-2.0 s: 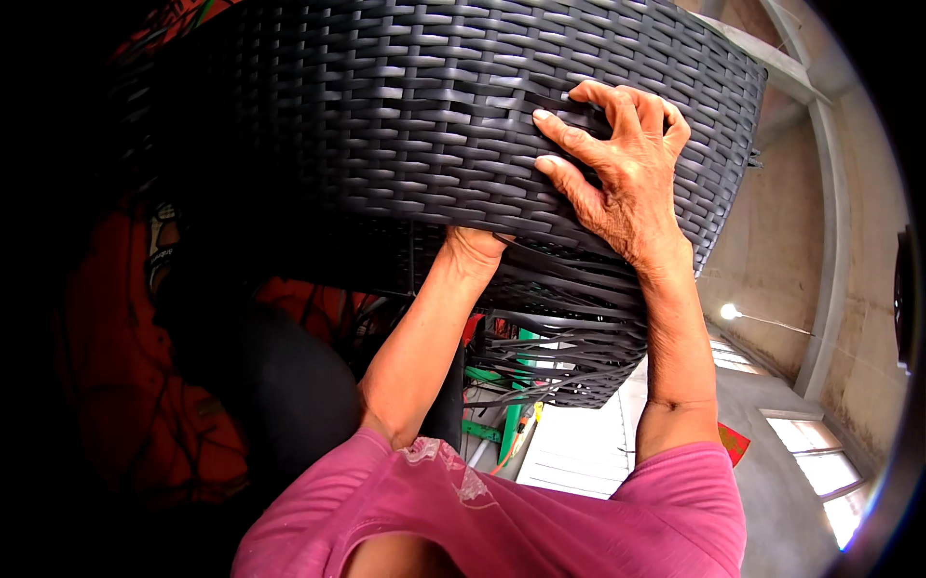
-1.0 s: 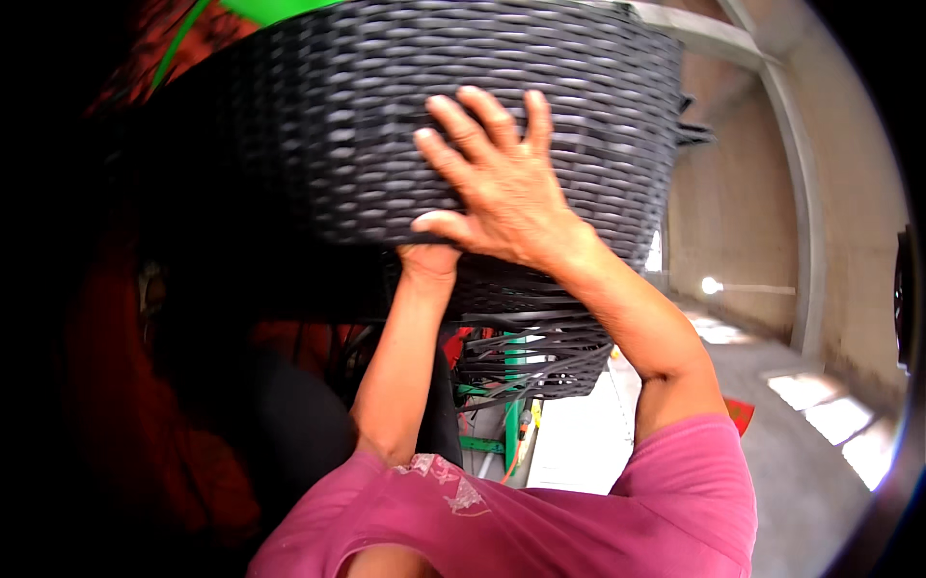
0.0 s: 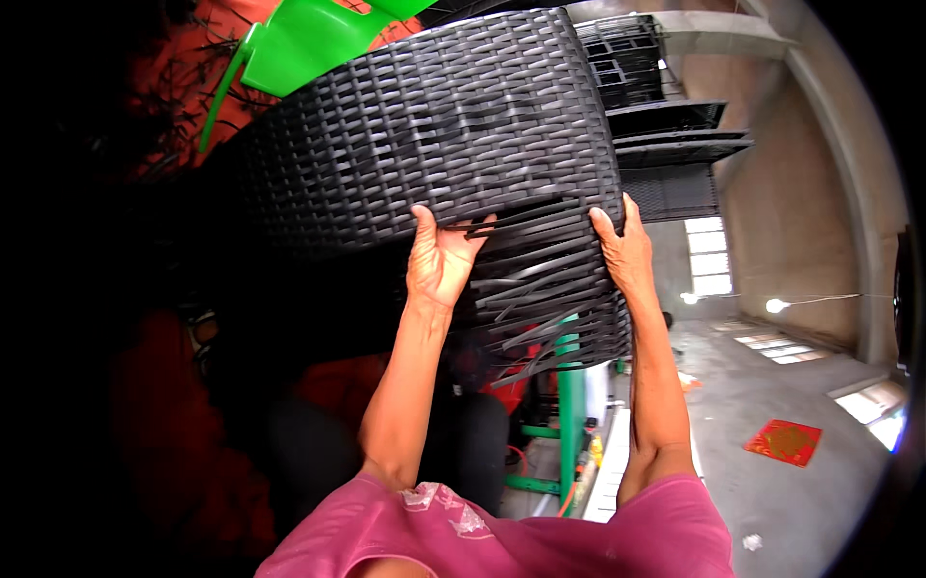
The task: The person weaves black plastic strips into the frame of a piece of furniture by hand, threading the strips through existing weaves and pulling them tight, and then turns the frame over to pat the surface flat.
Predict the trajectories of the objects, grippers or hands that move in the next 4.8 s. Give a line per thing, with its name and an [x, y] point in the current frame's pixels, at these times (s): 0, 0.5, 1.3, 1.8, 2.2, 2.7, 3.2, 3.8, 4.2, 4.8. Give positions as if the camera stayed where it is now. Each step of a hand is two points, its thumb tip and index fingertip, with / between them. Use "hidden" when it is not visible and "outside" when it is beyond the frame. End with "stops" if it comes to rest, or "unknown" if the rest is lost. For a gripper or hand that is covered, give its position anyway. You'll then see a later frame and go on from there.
black woven wicker furniture frame: [427, 195] [389, 229] [352, 282] [321, 277] [331, 288] [309, 299] [296, 289] [311, 277] [305, 274] [295, 280]
stool with navy rose-patterned cushion: [475, 361] [475, 361] [475, 361] [478, 332] [499, 329] [495, 320] [486, 303] stops
left hand: [414, 204]/[448, 181] [394, 172]/[426, 161] [341, 180]/[356, 195] [282, 184]/[293, 202] [316, 208]/[316, 228] [332, 293]/[333, 309] [266, 230]/[253, 188] [273, 233]/[261, 190] unknown
right hand: [591, 210]/[623, 191] [559, 213]/[580, 202] [506, 248]/[487, 253] [427, 357]/[430, 331] [471, 322]/[467, 310] [461, 327]/[457, 315] [423, 207]/[458, 187] [368, 204]/[392, 182] [341, 212]/[365, 187] [391, 202]/[421, 188]

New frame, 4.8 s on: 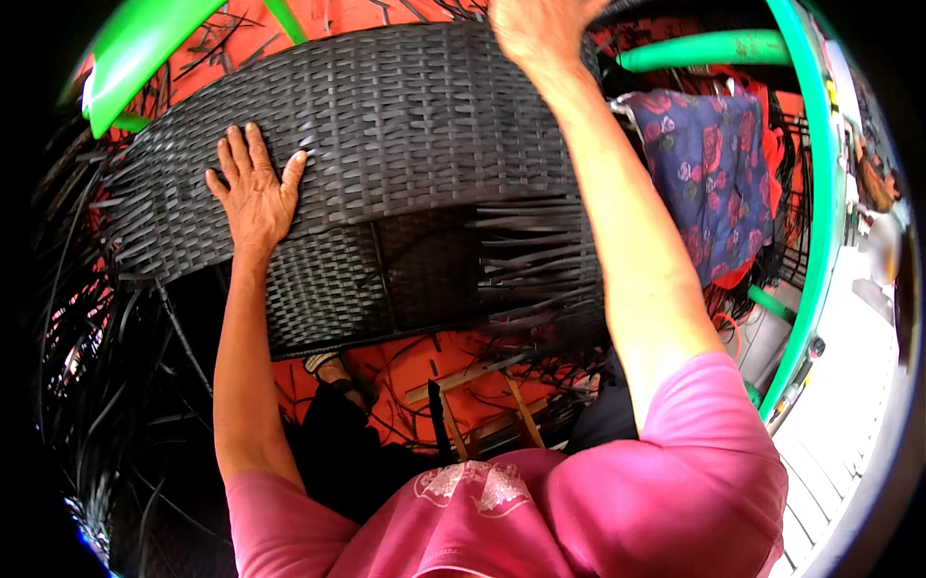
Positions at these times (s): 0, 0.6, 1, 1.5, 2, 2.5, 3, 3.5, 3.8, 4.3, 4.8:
black woven wicker furniture frame: [369, 181] [381, 180] [366, 186] [355, 187] [338, 190] [311, 193] [301, 196] [299, 204] [300, 203] [284, 219] [315, 225]
left hand: [299, 153]/[248, 123] [299, 152]/[247, 123] [304, 156]/[249, 127] [302, 145]/[258, 115] [289, 144]/[258, 116] [237, 167]/[199, 165] [174, 215]/[151, 218] [175, 219]/[150, 225] [165, 193]/[144, 178] [184, 243]/[155, 250] [215, 235]/[262, 214]
right hand: [460, 7]/outside [403, 190]/[450, 118] [413, 189]/[456, 118] [452, 153]/[493, 97] [320, 57]/[331, 4] [269, 138]/[255, 92] [191, 171]/[175, 142] [160, 198]/[149, 171] [191, 202]/[172, 181] [244, 90]/[239, 55] [460, 25]/[473, 27]

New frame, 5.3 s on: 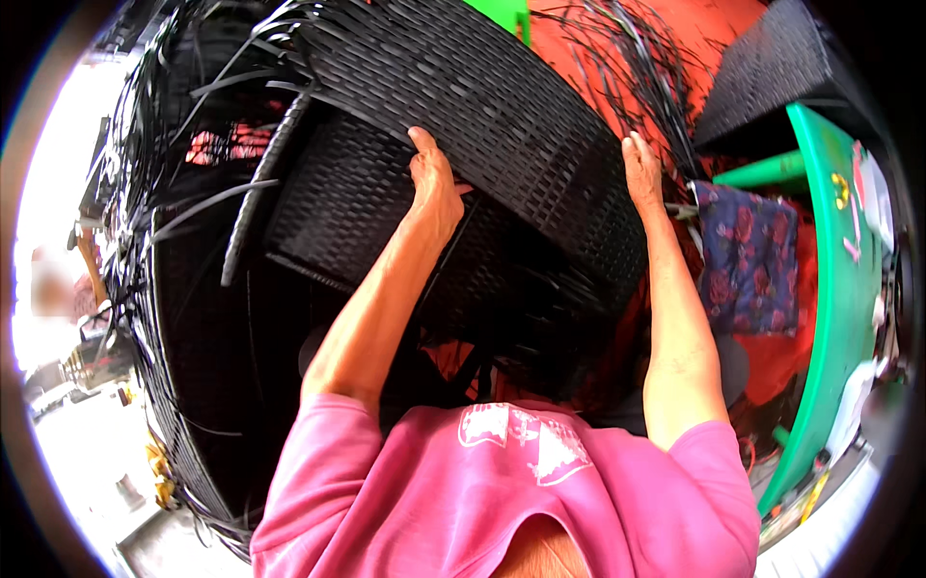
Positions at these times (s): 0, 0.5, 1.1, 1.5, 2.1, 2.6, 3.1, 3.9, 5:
black woven wicker furniture frame: [456, 181] [394, 122] outside [706, 528] [459, 373] [125, 534] hidden hidden hidden
left hand: [413, 123]/[440, 146] [432, 56]/[468, 104] unknown
right hand: [629, 142]/[632, 133] [674, 267]/[651, 268] [805, 423]/[814, 378] outside [798, 568]/[828, 541] unknown

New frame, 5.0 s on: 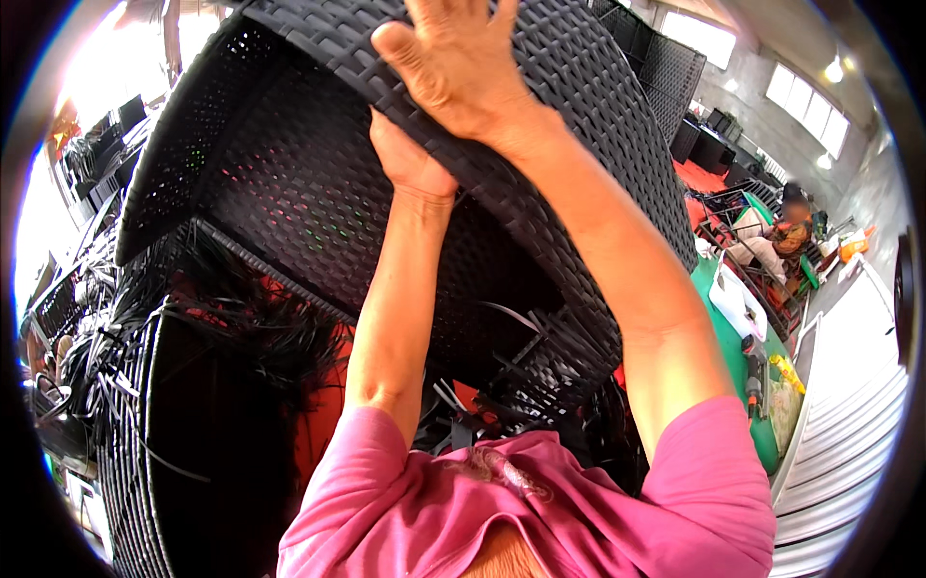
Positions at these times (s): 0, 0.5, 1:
black woven wicker furniture frame: [420, 195] [458, 163] [450, 171]
left hand: [385, 84]/[419, 46] [384, 94]/[425, 51] [441, 115]/[488, 93]
right hand: [359, 51]/outside [339, 188]/[331, 42] unknown

